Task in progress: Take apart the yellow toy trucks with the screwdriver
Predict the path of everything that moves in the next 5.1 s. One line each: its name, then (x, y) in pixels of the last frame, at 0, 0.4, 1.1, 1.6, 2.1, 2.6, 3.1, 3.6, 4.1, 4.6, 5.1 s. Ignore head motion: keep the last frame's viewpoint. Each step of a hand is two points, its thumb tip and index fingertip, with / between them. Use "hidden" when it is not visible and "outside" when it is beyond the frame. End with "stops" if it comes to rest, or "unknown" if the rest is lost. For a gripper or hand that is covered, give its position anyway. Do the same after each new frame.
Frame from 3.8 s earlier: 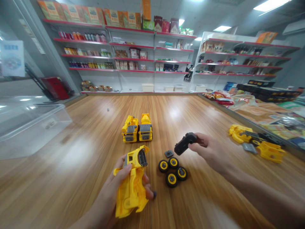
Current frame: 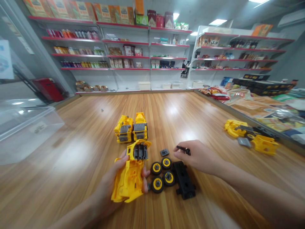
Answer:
black screwdriver: (183, 149) (176, 152) (173, 156) (174, 155) (182, 147) (183, 146) (168, 170) (177, 172) (175, 174) (178, 167) (186, 142)
yellow truck cab: (138, 151) (138, 151) (138, 151) (138, 150) (137, 150) (137, 150) (137, 150) (152, 174) (154, 177) (146, 169) (132, 157)
yellow dump bed: (119, 183) (119, 182) (119, 183) (119, 182) (118, 182) (118, 182) (118, 182) (125, 201) (130, 203) (125, 206) (114, 192)
yellow base plate: (131, 182) (130, 181) (130, 182) (130, 180) (130, 181) (129, 180) (130, 180) (135, 211) (142, 216) (137, 209) (127, 192)
gray cab seat insert: (140, 152) (140, 152) (140, 152) (140, 152) (140, 151) (139, 151) (140, 152) (146, 158) (153, 166) (162, 176) (178, 144)
gray square roof plate: (164, 153) (164, 154) (162, 156) (163, 156) (178, 151) (177, 151) hidden hidden hidden hidden (161, 175)
left hand: (132, 158)/(140, 164) (130, 156)/(141, 164) (131, 157)/(138, 160) (131, 157)/(136, 160) (130, 157)/(136, 160) (130, 157)/(135, 160) (130, 157)/(137, 159) (143, 185)/(143, 158) (146, 188)/(151, 168) (141, 177)/(148, 173) (126, 164)/(138, 171)
right hand: (175, 154)/(176, 158) (171, 153)/(165, 155) (170, 157)/(160, 157) (173, 155)/(162, 154) (178, 150)/(178, 151) (177, 150)/(179, 152) (162, 172)/(162, 172) (159, 191)/(155, 167) (155, 187)/(153, 172) (163, 172)/(159, 155) (179, 142)/(178, 141)

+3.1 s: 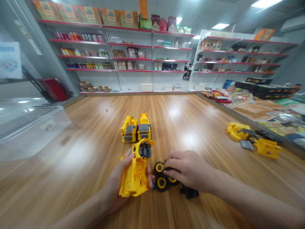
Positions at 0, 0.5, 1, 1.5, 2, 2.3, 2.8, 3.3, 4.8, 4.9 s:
black screwdriver: (172, 169) (182, 171) (179, 173) (182, 166) (189, 143) (190, 143) (177, 158) (180, 169) (178, 167) (179, 166)
yellow truck cab: (143, 149) (157, 172) (160, 175) (151, 168) (137, 155) (137, 155) (138, 154) (146, 160) (142, 155) (142, 155)
yellow dump bed: (125, 179) (132, 196) (137, 199) (132, 201) (121, 188) (120, 187) (121, 187) (123, 197) (122, 186) (122, 186)
yellow base plate: (136, 177) (142, 206) (148, 211) (144, 205) (133, 189) (133, 188) (134, 187) (135, 199) (133, 185) (132, 185)
gray cab seat insert: (145, 151) (151, 157) (159, 165) (167, 174) (181, 145) (181, 144) (169, 163) (165, 180) (165, 171) (167, 171)
left hand: (136, 155)/(142, 158) (150, 182)/(149, 157) (153, 185)/(155, 167) (147, 175)/(153, 172) (132, 162)/(143, 169) (131, 162)/(144, 170) (132, 160)/(143, 168) (136, 164)/(157, 196) (133, 160)/(150, 170) (134, 161)/(149, 170)
right hand: (166, 171)/(166, 171) (165, 188)/(161, 166) (160, 184)/(159, 170) (168, 171)/(164, 154) (183, 142)/(181, 142) (182, 142)/(183, 143) (172, 158)/(169, 156) (167, 169)/(165, 169) (170, 168)/(166, 167) (172, 168)/(167, 166)

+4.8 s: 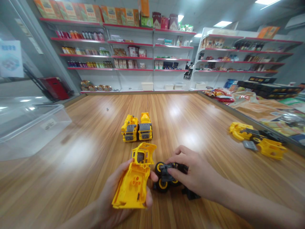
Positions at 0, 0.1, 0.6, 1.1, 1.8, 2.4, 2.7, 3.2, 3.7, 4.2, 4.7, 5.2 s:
black screwdriver: (180, 167) (180, 167) (186, 163) (187, 165) (197, 138) (179, 198) (184, 170) (182, 174) (181, 177) stops
yellow truck cab: (143, 155) (144, 155) (151, 164) (162, 172) (182, 146) stops
yellow dump bed: (123, 186) (123, 186) (123, 200) (125, 204) (127, 183) (138, 194) (154, 195) (139, 183) (146, 186) (147, 184) stops
yellow base plate: (133, 186) (133, 186) (135, 200) (136, 205) (137, 182) (151, 183) (165, 174) (154, 183) (159, 185) (161, 187) (161, 185) (160, 189)
small gray screw: hidden hidden hidden hidden hidden hidden hidden (154, 172) (163, 171) (165, 170) stops
left hand: (134, 160)/(151, 170) (135, 160)/(150, 170) (140, 165)/(155, 194) (141, 171)/(157, 179) (135, 162)/(142, 159) (140, 163)/(151, 169) (144, 182)/(146, 166) (146, 170)/(150, 180) (145, 172)/(156, 164) (145, 171)/(158, 170) (144, 172)/(149, 170) (143, 171)/(151, 173)
right hand: (172, 169)/(167, 167) (173, 168)/(168, 166) (174, 165)/(169, 152) (173, 165)/(172, 166) (190, 136)/(191, 140) (165, 214)/(162, 198) (168, 169)/(176, 189) (171, 172)/(169, 179) (168, 176)/(169, 188) (169, 176)/(170, 187) (170, 175)/(172, 185) (172, 173)/(174, 186)

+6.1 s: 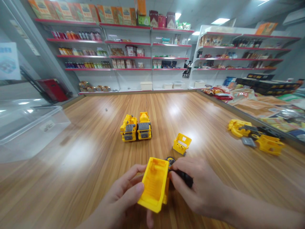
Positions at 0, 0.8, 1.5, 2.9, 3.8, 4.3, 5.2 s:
black screwdriver: (184, 176) (184, 177) (182, 173) (184, 172) (185, 169) (188, 164) (185, 178)
yellow dump bed: (154, 184) (153, 179) (153, 177) (154, 177) (150, 169) (142, 158) (152, 180)
yellow base plate: (166, 192) (165, 191) (164, 190) (166, 189) (162, 180) (151, 166) (159, 198)
left hand: (146, 183)/(157, 175) (142, 184)/(154, 167) (141, 183)/(154, 165) (142, 185)/(153, 166) (137, 176)/(147, 162) (131, 162)/(139, 157) (138, 172)/(157, 173)
right hand: (174, 174)/(179, 186) (173, 174)/(176, 182) (175, 174)/(173, 174) (177, 172)/(176, 175) (174, 167)/(173, 167) (181, 165)/(182, 167) (176, 181)/(166, 169)

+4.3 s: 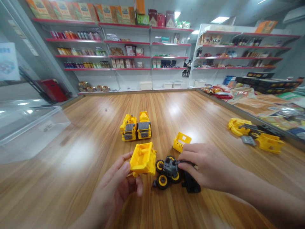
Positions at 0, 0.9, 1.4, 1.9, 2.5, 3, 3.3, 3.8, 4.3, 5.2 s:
black screwdriver: (188, 163) (185, 177) (184, 182) (187, 174) (192, 161) (196, 152) (192, 151) (176, 153) (180, 153) (180, 155)
yellow dump bed: (142, 158) (152, 179) (155, 174) (155, 168) (182, 130) (172, 139) (171, 142) (162, 147) (163, 150) (163, 152)
yellow base plate: (151, 165) (159, 197) (156, 192) (151, 188) (140, 169) (142, 176) (144, 180) (147, 178) stops
left hand: (131, 162)/(139, 156) (138, 171)/(157, 172) (156, 197)/(158, 174) (153, 199)/(153, 177) (140, 178)/(138, 162) unknown
right hand: (181, 164)/(182, 166) (176, 180)/(166, 168) (171, 185)/(170, 184) (167, 175)/(167, 180) (189, 142)/(189, 148) (181, 150)/(180, 152) (180, 149)/(178, 149) (170, 151)/(170, 151) (175, 153)/(173, 152) (175, 154)/(175, 156)

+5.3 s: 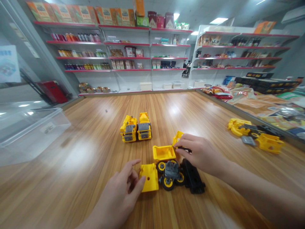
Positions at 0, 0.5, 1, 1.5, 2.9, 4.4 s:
black truck chassis: (193, 177) (193, 177) (193, 177) (191, 176) (191, 179) (196, 186)
black screwdriver: (185, 149) (190, 149) (199, 148) (203, 164) (188, 154) hidden
yellow truck cab: (178, 138) (180, 143) (187, 144) (189, 141) stops
left hand: (142, 177)/(143, 165) (140, 186)/(141, 166) (144, 186)/(143, 159) (148, 186)/(148, 154) (147, 183)/(157, 158) (148, 185)/(157, 161)
right hand: (179, 150)/(176, 150) (186, 148)/(185, 149) (195, 148)/(192, 147) (200, 171)/(199, 170) (185, 156)/(179, 154) (179, 162)/(175, 165)

